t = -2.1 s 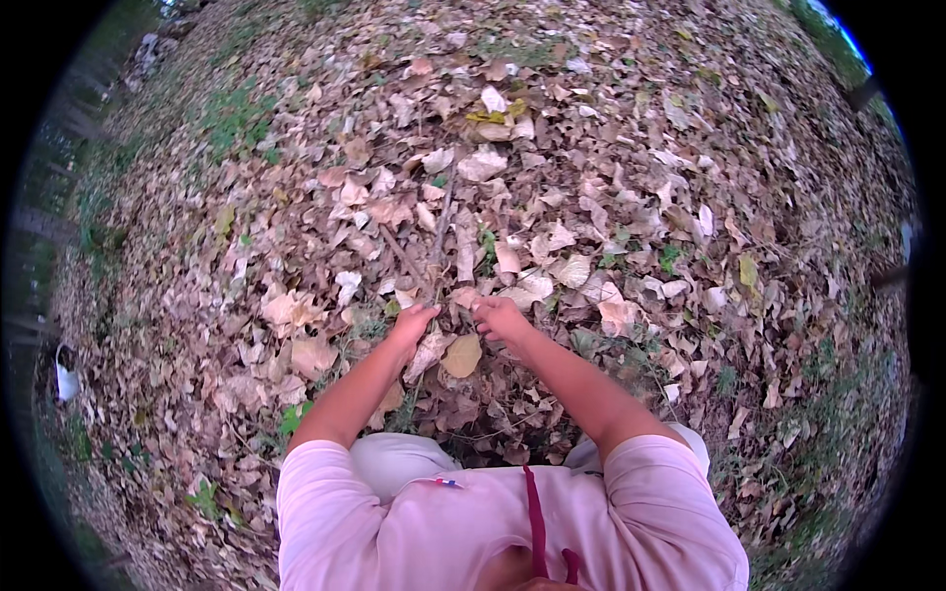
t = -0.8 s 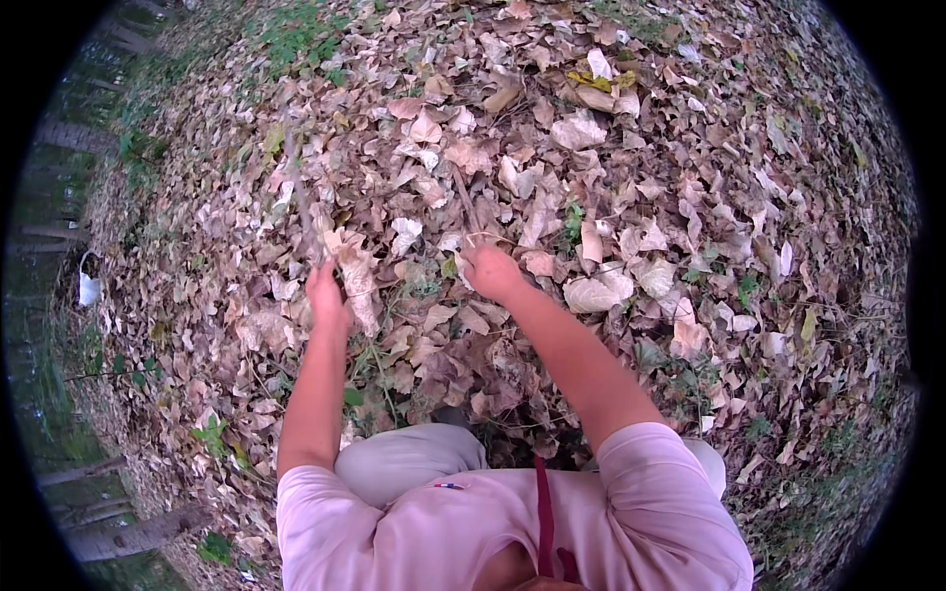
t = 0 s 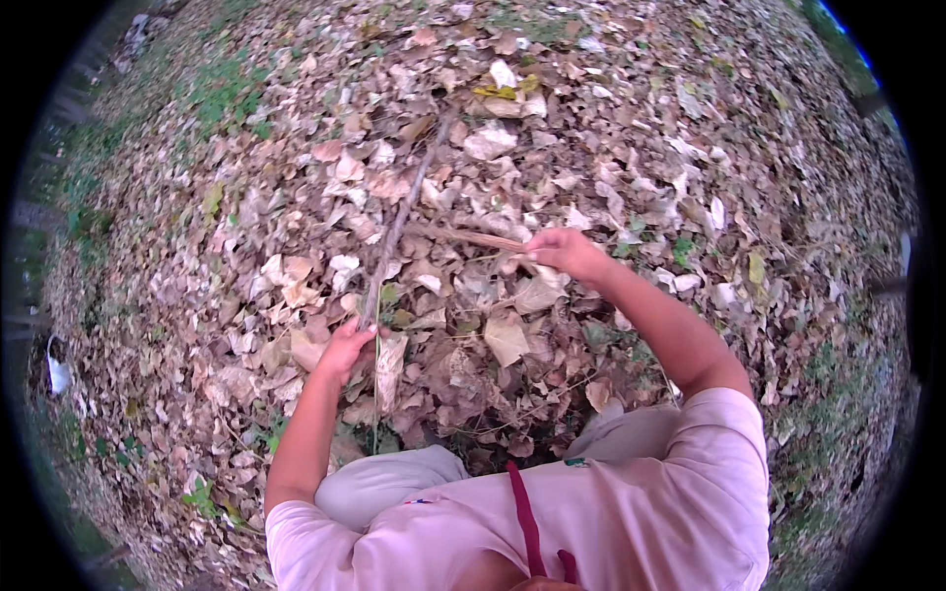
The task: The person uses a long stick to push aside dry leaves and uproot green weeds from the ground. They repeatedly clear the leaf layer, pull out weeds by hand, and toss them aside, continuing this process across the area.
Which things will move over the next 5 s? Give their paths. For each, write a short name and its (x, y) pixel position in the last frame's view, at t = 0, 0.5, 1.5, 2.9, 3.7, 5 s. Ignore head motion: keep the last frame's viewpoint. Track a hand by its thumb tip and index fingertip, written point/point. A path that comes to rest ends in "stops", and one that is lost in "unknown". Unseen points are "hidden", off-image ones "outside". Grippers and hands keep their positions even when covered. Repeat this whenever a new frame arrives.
long grey-brown stick: (404, 214) (442, 240) (644, 191) (419, 183) (554, 285) hidden
short brown stick: (473, 238) (626, 315) (578, 241) (599, 193) (700, 279) (646, 273)
left hand: (375, 327)/(379, 324) (403, 317)/(384, 291) (599, 291)/(598, 298) (425, 290)/(436, 306) (523, 325)/(505, 336) (359, 353)/(351, 363)
right hand: (532, 256)/(527, 254) (631, 391)/(636, 388) (590, 298)/(588, 297) (611, 233)/(608, 237) (674, 308)/(671, 315) (630, 313)/(628, 318)

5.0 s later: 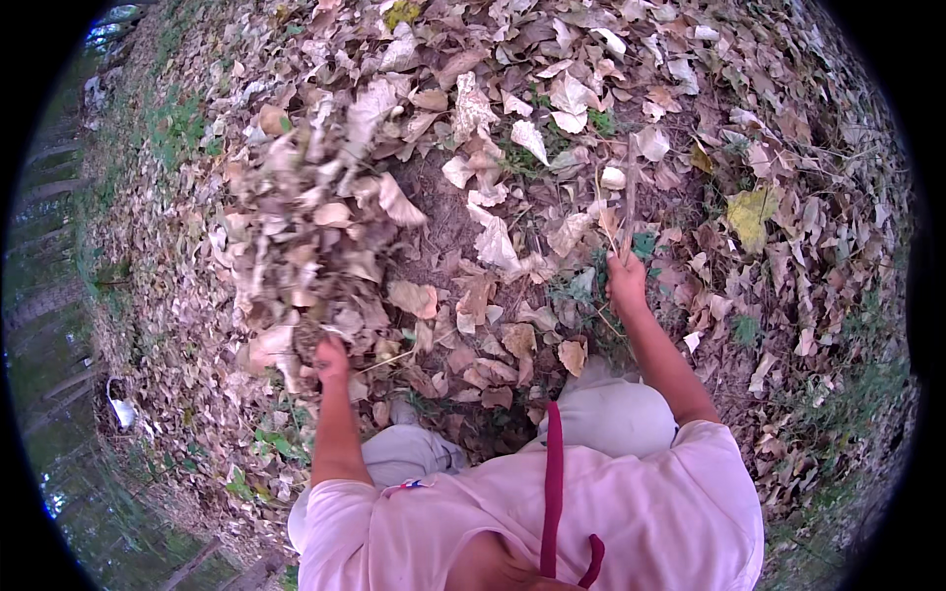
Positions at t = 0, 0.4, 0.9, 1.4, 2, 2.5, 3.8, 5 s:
long grey-brown stick: hidden hidden (484, 308) (191, 329) (339, 216) (538, 251) (323, 183) (466, 417)
short brown stick: (630, 199) (626, 199) (646, 211) (576, 172) (497, 237) (682, 204) (521, 119) (589, 128)
left hand: (333, 333)/(331, 342) (258, 316)/(273, 315) (468, 383)/(454, 379) (261, 349)/(272, 354) (365, 289)/(373, 303) (496, 298)/(477, 298) (343, 267)/(354, 284) (383, 428)/(362, 416)
right hand: (612, 253)/(611, 258) (606, 251)/(605, 259) (624, 253)/(623, 265) (589, 247)/(583, 254) (536, 277)/(531, 253) (665, 255)/(670, 246) (529, 167)/(522, 165) (597, 213)/(595, 200)

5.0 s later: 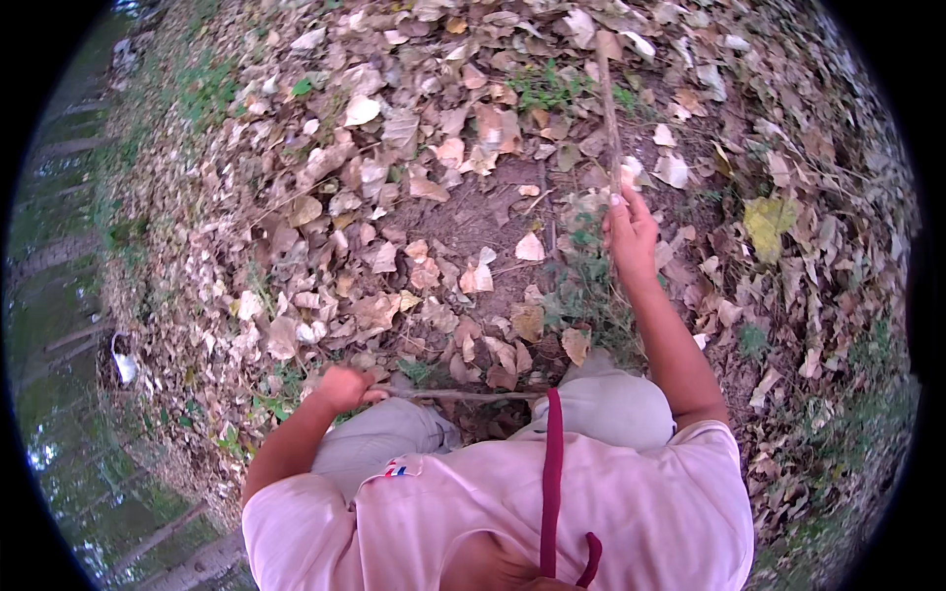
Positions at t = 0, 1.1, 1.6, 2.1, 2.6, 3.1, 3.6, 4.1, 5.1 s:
long grey-brown stick: (466, 396) (317, 203) (383, 240) (497, 162) (599, 134) (533, 100) (309, 87) (418, 129) (374, 64)
short brown stick: (610, 118) (679, 122) (777, 188) (675, 89) (744, 219) (787, 320) (749, 223) (745, 228) (750, 351)
large yellow leaf: (767, 223) (649, 92) (458, 126) (458, 126) (458, 126) (458, 126) (458, 126) (407, 106) (339, 66)
left hand: (382, 398)/(363, 385) (280, 285)/(274, 300) (335, 326)/(329, 340) (394, 266)/(384, 288) (520, 172)/(501, 187) (495, 130)/(485, 143) (332, 131)/(346, 141) (413, 179)/(416, 193) (367, 108)/(379, 123)
right hand: (613, 200)/(612, 189) (677, 166)/(686, 152) (753, 201)/(762, 199) (662, 143)/(671, 131) (714, 278)/(730, 264) (747, 371)/(767, 362) (738, 313)/(758, 291) (731, 304)/(750, 282) (718, 396)/(718, 396)

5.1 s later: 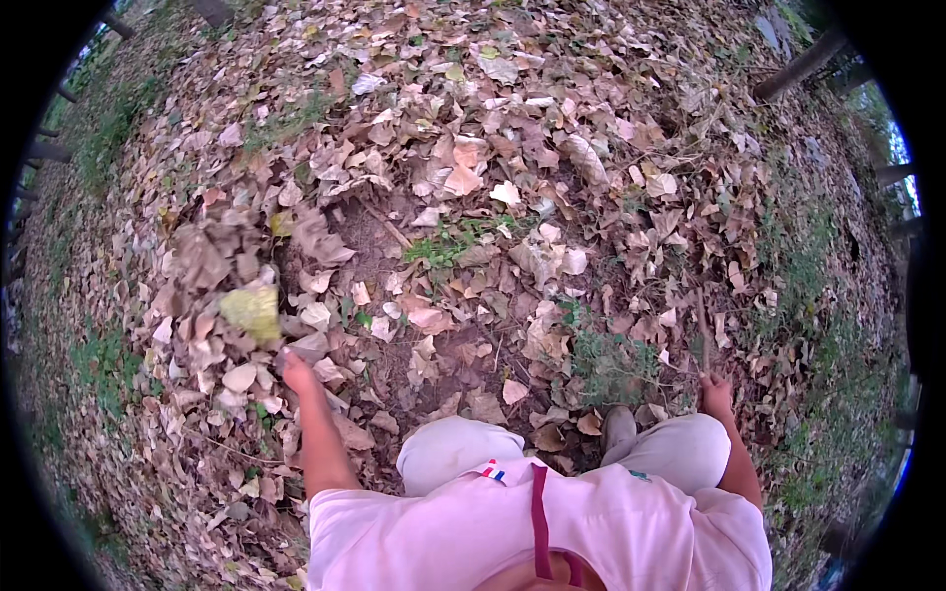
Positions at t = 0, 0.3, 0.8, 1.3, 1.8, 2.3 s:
long grey-brown stick: (281, 295) (362, 258) (440, 212) (360, 172) (336, 141) (428, 159)
short brown stick: (704, 334) (651, 321) (544, 244) (584, 159) (437, 113) (629, 123)
large yellow leaf: (251, 310) (297, 300) stops
left hand: (299, 344)/(316, 353) (369, 291)/(383, 303) (413, 300)/(414, 316) (342, 273)/(347, 296) (357, 239)/(371, 259) (432, 238)/(441, 260)
right hand: (705, 377)/(704, 376) (681, 402)/(678, 407) (596, 295)/(597, 303) (578, 196)/(580, 203) (470, 159)/(468, 157) (618, 150)/(620, 153)

